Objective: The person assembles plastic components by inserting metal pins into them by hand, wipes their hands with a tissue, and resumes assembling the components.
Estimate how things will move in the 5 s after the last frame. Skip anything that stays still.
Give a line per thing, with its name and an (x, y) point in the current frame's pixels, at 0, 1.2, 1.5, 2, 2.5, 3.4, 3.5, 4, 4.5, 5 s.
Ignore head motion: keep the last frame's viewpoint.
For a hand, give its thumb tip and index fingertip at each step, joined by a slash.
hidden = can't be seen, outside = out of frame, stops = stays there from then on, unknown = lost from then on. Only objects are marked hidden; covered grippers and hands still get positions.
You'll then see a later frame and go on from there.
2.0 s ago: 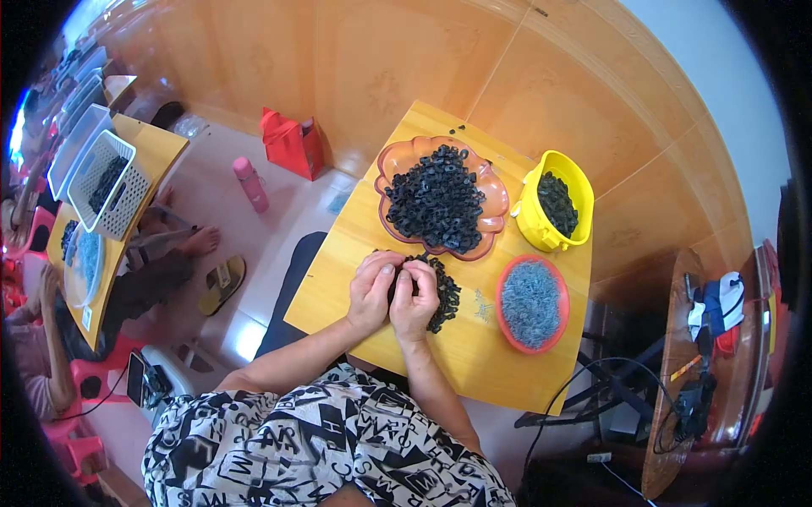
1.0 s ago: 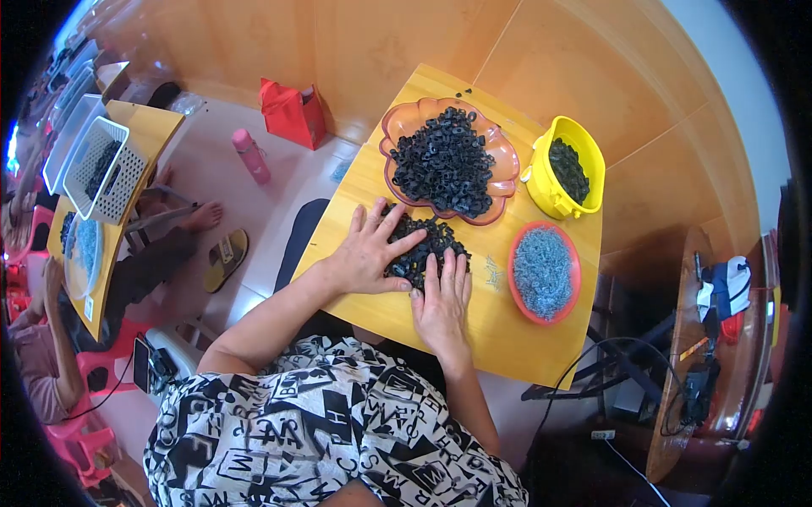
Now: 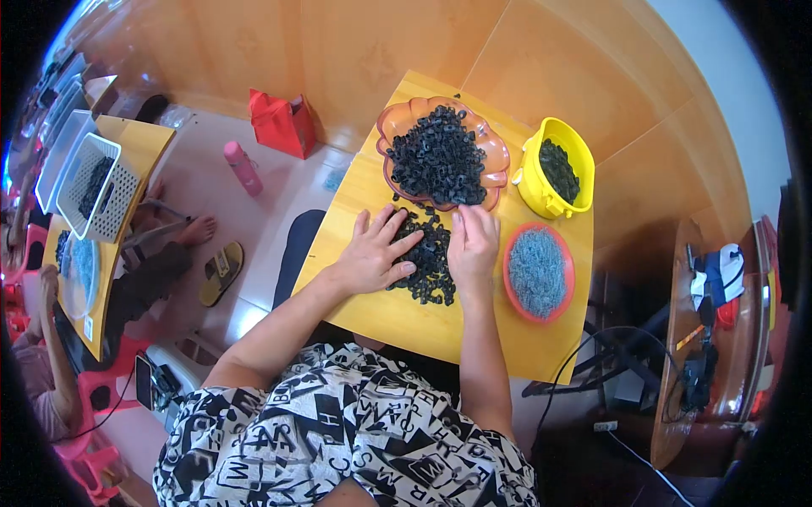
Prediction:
black oval plastic component: hidden hidden hidden (406, 272) (399, 301) (392, 293) (397, 298) (401, 314) (402, 298) (401, 298)
left hand: (412, 267)/(419, 233) (405, 288)/(408, 231) (386, 286)/(392, 267) (402, 278)/(411, 265) (402, 305)/(404, 299) (384, 292)/(390, 286) (389, 299)/(394, 293) (399, 316)/(401, 311) (396, 297)/(401, 292) (395, 298)/(401, 293)
right hand: (456, 217)/(461, 209) (476, 304)/(488, 285) (486, 298)/(485, 287) (476, 290)/(479, 283) (436, 297)/(434, 292) (409, 306)/(412, 300) (410, 305)/(412, 301) (408, 322)/(414, 317) (452, 308)/(460, 302) (444, 308)/(446, 300)

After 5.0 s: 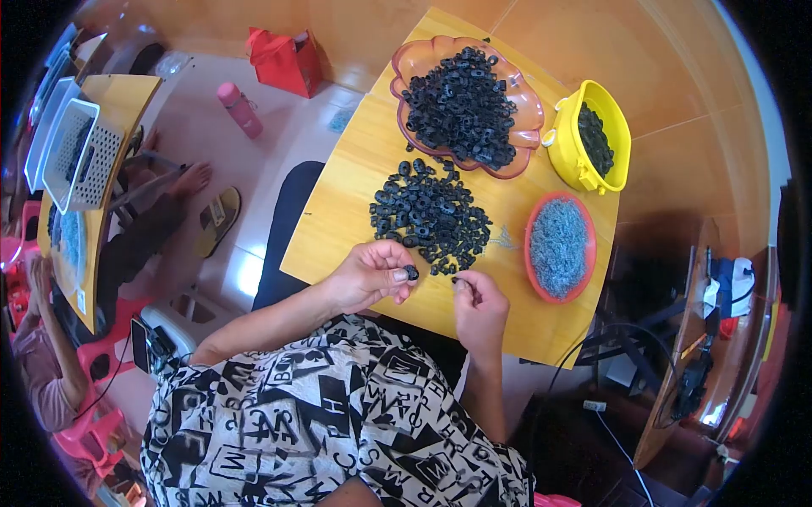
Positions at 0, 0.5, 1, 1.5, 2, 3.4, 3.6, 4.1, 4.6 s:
black oval plastic component: (410, 273) (411, 275) (413, 284) (410, 283) (489, 228) hidden hidden hidden hidden
black oval plastic component: hidden hidden hidden hidden hidden hidden hidden (400, 252) (407, 268)
left hand: (403, 273)/(410, 266) (405, 274)/(413, 269) (415, 285)/(419, 284) (408, 284)/(412, 284) (414, 281)/(424, 256) (400, 255)/(407, 245) (398, 242)/(399, 234) (388, 244)/(399, 239) (403, 275)/(413, 259)
right hand: (457, 284)/(461, 275) (423, 282)/(422, 275) (423, 289)/(426, 280) (415, 288)/(418, 272) (497, 235)/(498, 222) (483, 258)/(489, 254) (486, 257)/(489, 252) (463, 260)/(465, 254) (420, 275)/(422, 272)

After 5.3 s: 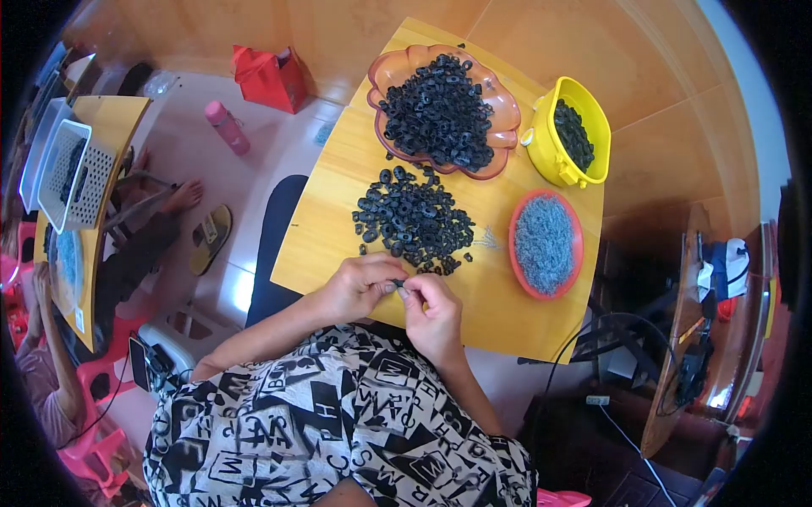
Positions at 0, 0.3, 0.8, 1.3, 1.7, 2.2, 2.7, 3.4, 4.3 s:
black oval plastic component: (397, 283) (405, 284) (399, 273) (401, 273) (402, 274) (402, 278) (401, 277) (418, 267) hidden
left hand: (395, 286)/(404, 278) (403, 289)/(410, 279) (398, 277)/(406, 269) (398, 276)/(405, 273) (399, 276)/(406, 271) (399, 281)/(408, 276) (399, 278)/(405, 276) (405, 284)/(408, 253) (343, 454)/(356, 447)
right hand: (406, 288)/(411, 286) (436, 280)/(442, 276) (474, 259)/(475, 246) (414, 276)/(412, 269) (415, 279)/(413, 272) (414, 283)/(412, 281) (411, 276)/(409, 278) (435, 261)/(432, 263) (469, 269)/(470, 267)

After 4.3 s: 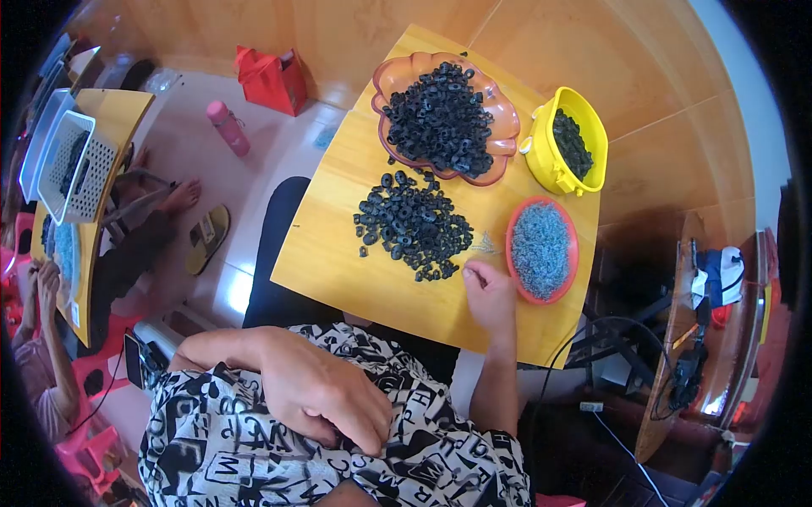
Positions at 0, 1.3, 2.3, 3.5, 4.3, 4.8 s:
black oval plastic component: hidden hidden (395, 269) (339, 262) (356, 241) (363, 249)
left hand: (345, 451)/(357, 444) (396, 259)/(394, 254) (390, 275)/(397, 259) (334, 267)/(337, 257) (347, 246)/(353, 235) (354, 253)/(361, 241)
right hand: (467, 273)/(468, 271) (482, 251)/(485, 243) (417, 272)/(417, 265) (398, 274)/(399, 261) (396, 267)/(392, 255) (393, 267)/(393, 260)

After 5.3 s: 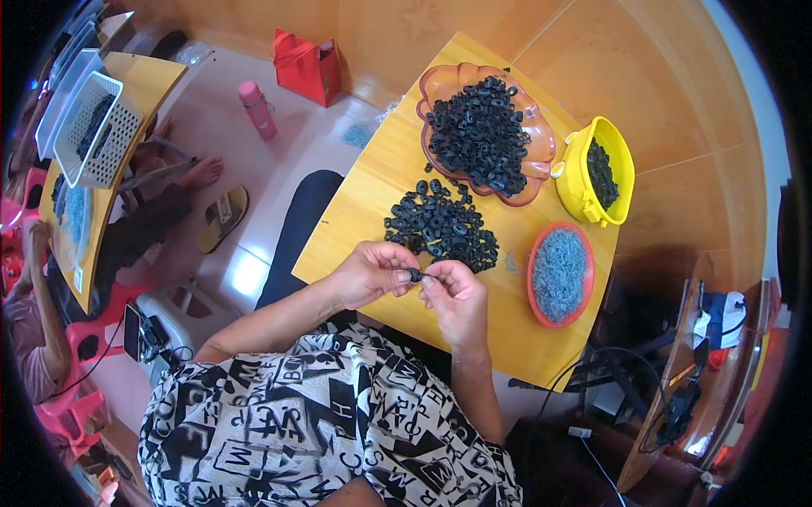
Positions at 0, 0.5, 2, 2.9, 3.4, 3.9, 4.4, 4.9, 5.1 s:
left hand: (406, 276)/(415, 268) (415, 280)/(421, 280) (407, 267)/(415, 262) (411, 293)/(419, 284) (417, 291)/(424, 277) (418, 297)/(426, 276) (415, 286)/(420, 277) (428, 264)/(442, 254) (433, 258)/(448, 248)
right hand: (426, 278)/(426, 271) (425, 283)/(430, 284) (428, 271)/(425, 270) (426, 290)/(425, 291) (436, 283)/(432, 280) (626, 196)/(617, 192) (494, 294)/(498, 289) (451, 303)/(454, 294) (457, 304)/(459, 295)

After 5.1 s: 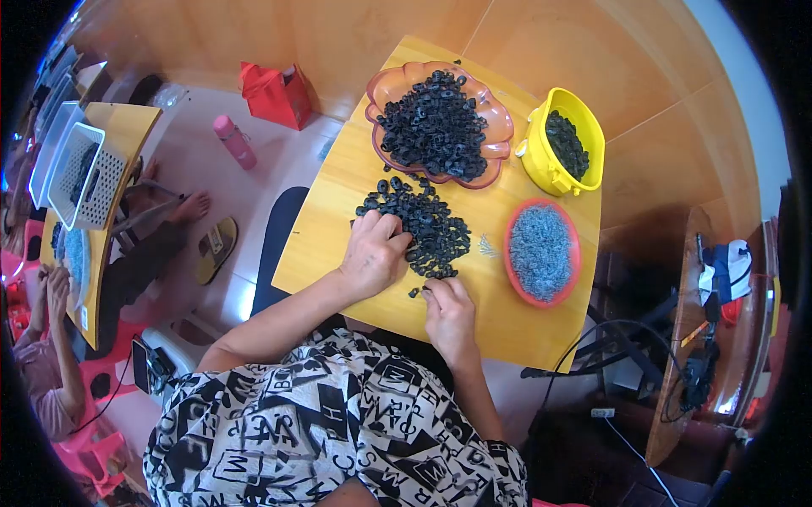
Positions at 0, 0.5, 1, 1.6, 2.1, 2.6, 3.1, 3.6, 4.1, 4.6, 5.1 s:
black oval plastic component: hidden (396, 270) (392, 272) (409, 319) (407, 277) (401, 266) (390, 263) (396, 266) (397, 270) (395, 262) (397, 262)
small black plastic insert: (425, 289) (406, 272) (406, 276) (463, 290) stops
left hand: (399, 251)/(411, 238) (393, 278)/(401, 265) (389, 280)/(392, 264) (402, 327)/(416, 320) (407, 285)/(414, 276) (401, 272)/(408, 261) (386, 269)/(396, 256) (389, 269)/(401, 258) (395, 277)/(404, 265) (391, 267)/(400, 255) (391, 266)/(400, 253)
right hand: (431, 293)/(431, 283) (413, 278)/(412, 268) (412, 280)/(416, 274) (472, 283)/(481, 268) (469, 260)/(472, 237) (470, 253)/(475, 246) (472, 257)/(473, 252) (411, 270)/(410, 264) (410, 273)/(412, 272) (463, 297)/(472, 284) (481, 282)/(485, 271)

